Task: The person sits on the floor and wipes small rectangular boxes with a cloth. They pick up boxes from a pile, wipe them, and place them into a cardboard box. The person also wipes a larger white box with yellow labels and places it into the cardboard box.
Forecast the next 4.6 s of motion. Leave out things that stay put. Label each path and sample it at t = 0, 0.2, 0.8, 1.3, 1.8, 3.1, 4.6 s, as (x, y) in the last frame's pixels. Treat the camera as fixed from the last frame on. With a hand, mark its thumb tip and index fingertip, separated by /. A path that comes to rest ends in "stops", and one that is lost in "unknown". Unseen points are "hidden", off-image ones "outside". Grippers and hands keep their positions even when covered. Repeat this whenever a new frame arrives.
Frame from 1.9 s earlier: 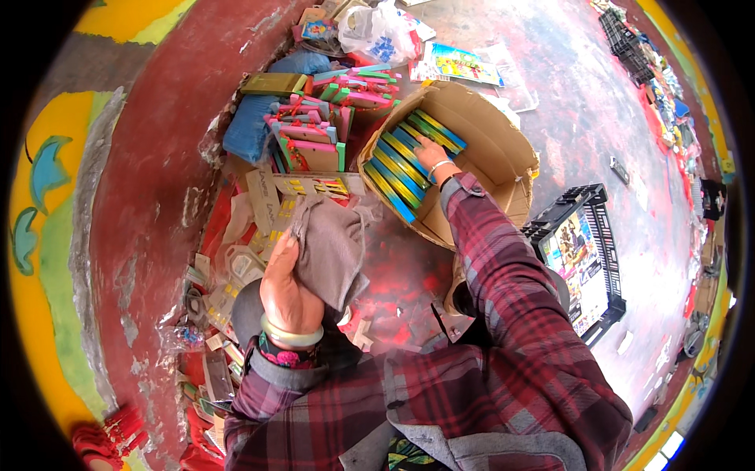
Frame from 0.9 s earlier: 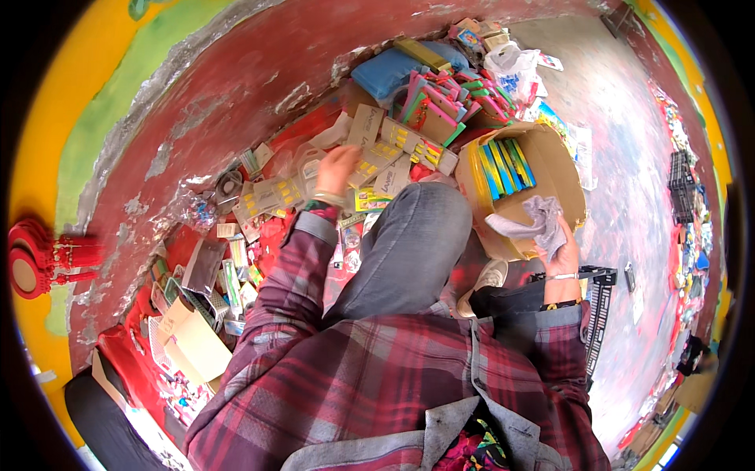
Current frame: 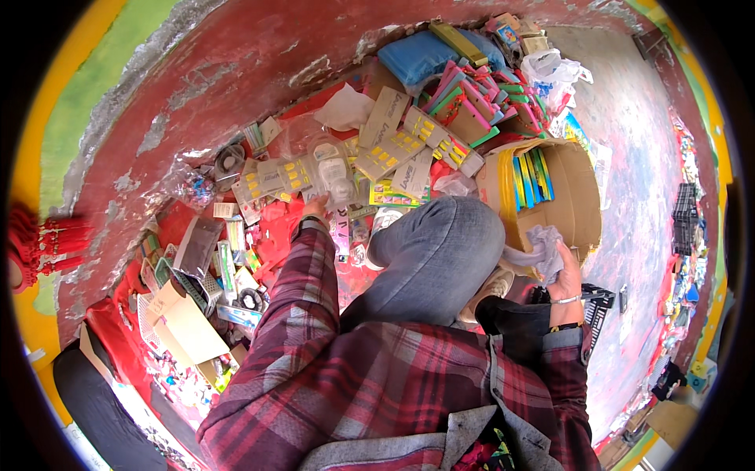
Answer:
grey-mauve wiping cloth: (538, 253) (535, 253) (532, 257) (528, 252) (524, 251) (522, 259) (527, 257)
clear plastic package: (333, 171) (334, 173) (250, 160) (244, 147) (252, 148) stops
left hand: (325, 193)/(321, 195) (324, 189)/(325, 186) (244, 174)/(247, 169) (234, 156)/(239, 152) (315, 172)/(311, 166) (390, 158)/(367, 155) (224, 128)/(240, 117)
right hand: (559, 241)/(548, 234) (555, 241)/(545, 233) (551, 243)/(541, 235) (544, 239)/(536, 231) (539, 236)/(529, 229) (536, 246)/(532, 239) (547, 247)/(539, 237)

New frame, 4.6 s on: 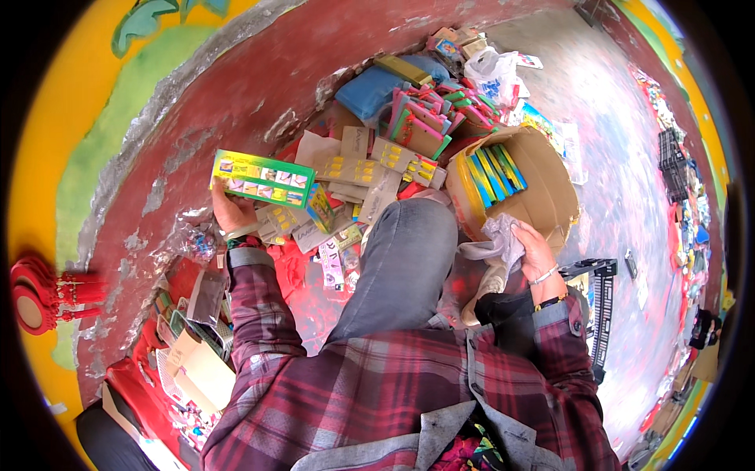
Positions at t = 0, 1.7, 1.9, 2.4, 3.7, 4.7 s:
grey-mauve wiping cloth: (499, 241) (502, 219) (516, 206) (486, 230) (488, 235) (492, 228)
small green, yellow and blue box: (263, 179) (483, 248) (482, 253) (488, 233) (480, 213) (503, 223)
left hand: (214, 181)/(226, 171) (478, 201)/(507, 205) (485, 206)/(506, 217) (480, 196)/(512, 207) (467, 181)/(478, 187) (485, 200)/(507, 206)
right hand: (514, 226)/(506, 220) (501, 237)/(505, 206) (519, 221)/(527, 193) (479, 263)/(481, 231) (507, 225)/(501, 205) (493, 233)/(517, 206)

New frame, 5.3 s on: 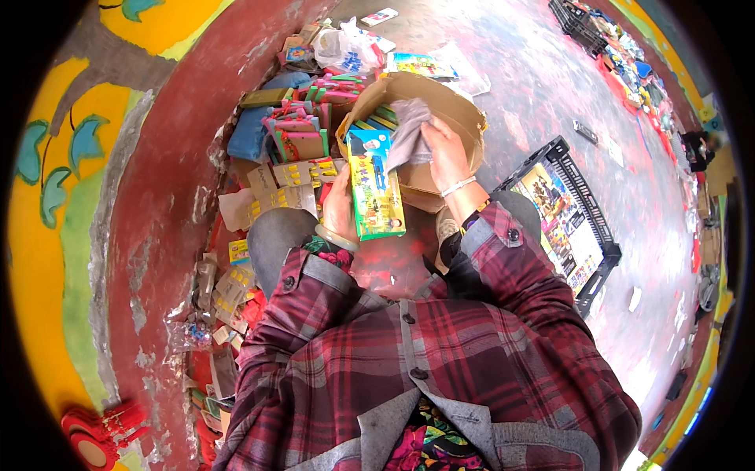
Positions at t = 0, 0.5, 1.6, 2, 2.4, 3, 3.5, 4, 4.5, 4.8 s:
grey-mauve wiping cloth: (407, 132) (348, 209) (394, 186) (384, 184) (408, 162) (414, 162) (412, 167) (376, 168) (403, 150) (390, 156)
small green, yellow and blue box: (375, 184) (343, 172) (337, 166) (375, 174) (391, 194) (399, 216) (363, 153) (349, 176) (387, 196) (364, 187)
left hand: (349, 165)/(373, 160) (317, 162)/(345, 156) (311, 158)/(324, 143) (367, 175)/(345, 142) (391, 198)/(375, 153) (383, 191)/(383, 161) (345, 169)/(353, 149) (318, 165)/(338, 151) (364, 176)/(378, 166) (330, 167)/(358, 155)
right hand: (415, 129)/(408, 120) (364, 219)/(345, 199) (396, 186)/(383, 161) (392, 170)/(396, 143) (407, 162)/(409, 129) (418, 138)/(419, 143) (434, 141)/(424, 142) (385, 179)/(385, 153) (403, 152)/(392, 134) (391, 158)/(382, 159)

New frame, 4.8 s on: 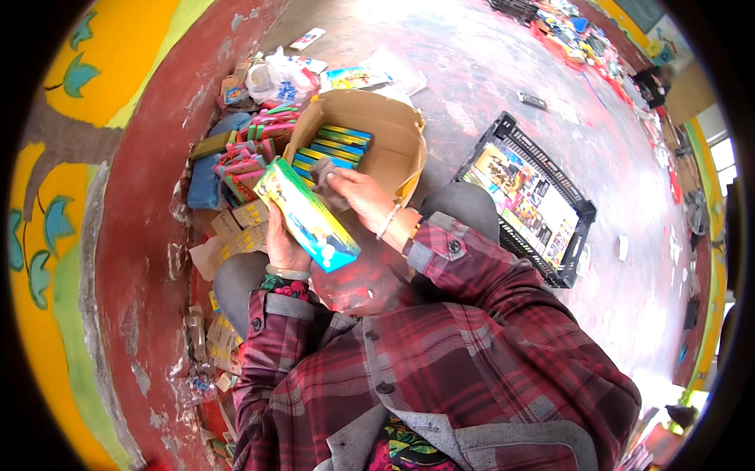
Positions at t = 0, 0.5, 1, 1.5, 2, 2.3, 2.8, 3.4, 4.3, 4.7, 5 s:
grey-mauve wiping cloth: (327, 179) (302, 199) (280, 218) (288, 211) (291, 210) (294, 211) (284, 209) (365, 192) (357, 193) (352, 197) (343, 171)
small green, yellow and blue box: (307, 215) (298, 212) (347, 107) (363, 151) (327, 151) stops
small green, yellow and blue box: (221, 296) (221, 296) (221, 296) (221, 296) (221, 296) (221, 296) (221, 296) (221, 296) (244, 291) (207, 280) (191, 234)
left hand: (272, 204)/(297, 186) (267, 203)/(285, 189) (245, 212)/(267, 202) (256, 212)/(274, 204) (265, 209)/(283, 203) (269, 211)/(286, 206) (259, 210)/(268, 198) (227, 224)/(233, 208) (244, 287)/(249, 286) (208, 298)/(201, 277) (162, 257)/(178, 218)
right hand: (327, 181)/(320, 184) (315, 200)/(309, 193) (357, 115)/(358, 108) (370, 149)/(369, 148) (340, 151)/(335, 147) (342, 159)/(333, 147) (286, 169)/(283, 169) (356, 150)/(348, 157) (347, 159)/(343, 166) (343, 158)/(336, 164) (347, 131)/(328, 135)

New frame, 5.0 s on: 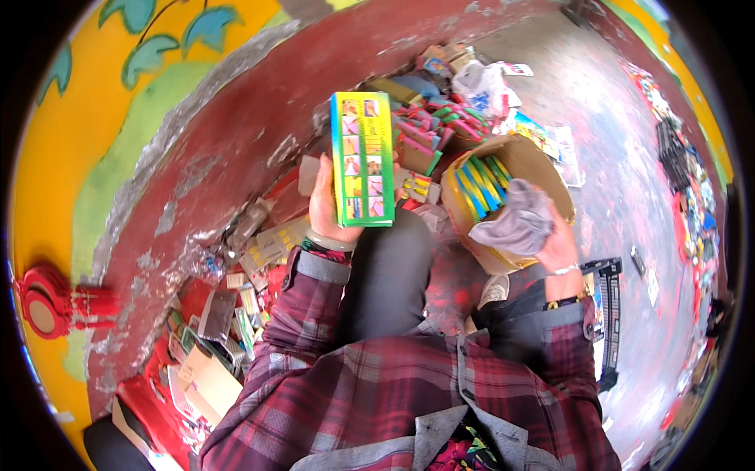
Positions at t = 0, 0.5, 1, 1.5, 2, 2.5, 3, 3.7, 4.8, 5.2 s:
grey-mauve wiping cloth: (519, 221) (507, 207) (530, 167) (545, 199) (517, 175) (550, 204) (508, 183) (483, 229) (493, 190) (535, 204)
small green, yellow and blue box: (362, 159) (498, 176) (485, 229) (482, 200) (477, 225) (506, 224) (479, 204) (447, 172) (475, 233) (490, 221)
left hand: (326, 156)/(369, 137) (471, 161)/(509, 170) (484, 196)/(506, 208) (467, 180)/(492, 190) (491, 197)/(499, 198) (503, 218)/(519, 209) (479, 180)/(488, 178) (442, 153)/(445, 148) (474, 184)/(497, 192) (486, 186)/(511, 203)
right hand: (548, 198)/(528, 186) (491, 239)/(497, 197) (521, 184)/(534, 157) (541, 209)/(552, 181) (513, 194)/(525, 168) (567, 183)/(556, 178) (516, 176)/(516, 157) (488, 210)/(491, 191) (498, 199)/(508, 167) (558, 183)/(547, 177)

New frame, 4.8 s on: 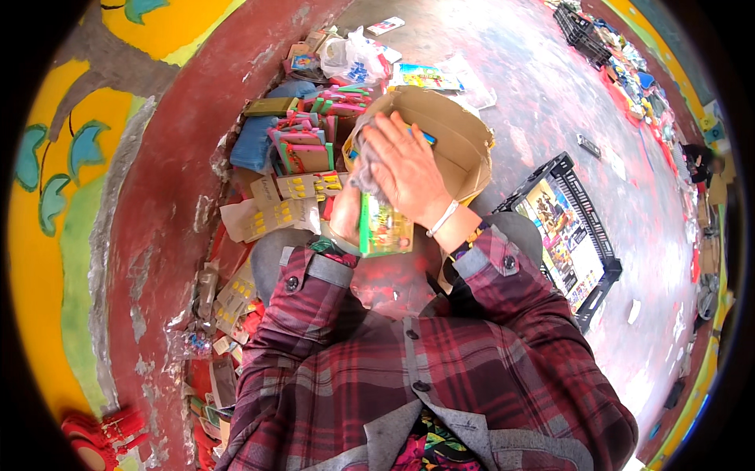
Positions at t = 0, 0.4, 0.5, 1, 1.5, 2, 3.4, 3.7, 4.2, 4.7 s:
grey-mauve wiping cloth: (366, 162) (433, 148) (443, 135) (409, 128) (389, 159) (386, 161) (396, 157) (359, 225) (360, 232) (411, 168)
small green, yellow and blue box: (385, 206) (391, 189) (385, 189) (391, 195) (380, 188) (376, 188) (345, 182) (344, 180) (351, 187) (370, 202)
left hand: (355, 163)/(383, 158) (360, 161)/(399, 162) (355, 158)/(398, 159) (366, 161)/(404, 168) (364, 156)/(380, 153) (356, 158)/(371, 157) (296, 162)/(327, 157) (312, 177)/(349, 168) (320, 219)/(338, 177) (343, 166)/(375, 167)
right hand: (376, 168)/(371, 132) (448, 116)/(434, 115) (461, 107)/(442, 106) (437, 118)/(422, 113) (388, 144)/(383, 128) (391, 159)/(387, 135) (411, 164)/(400, 138) (368, 239)/(342, 215) (354, 235)/(345, 217) (434, 130)/(409, 136)

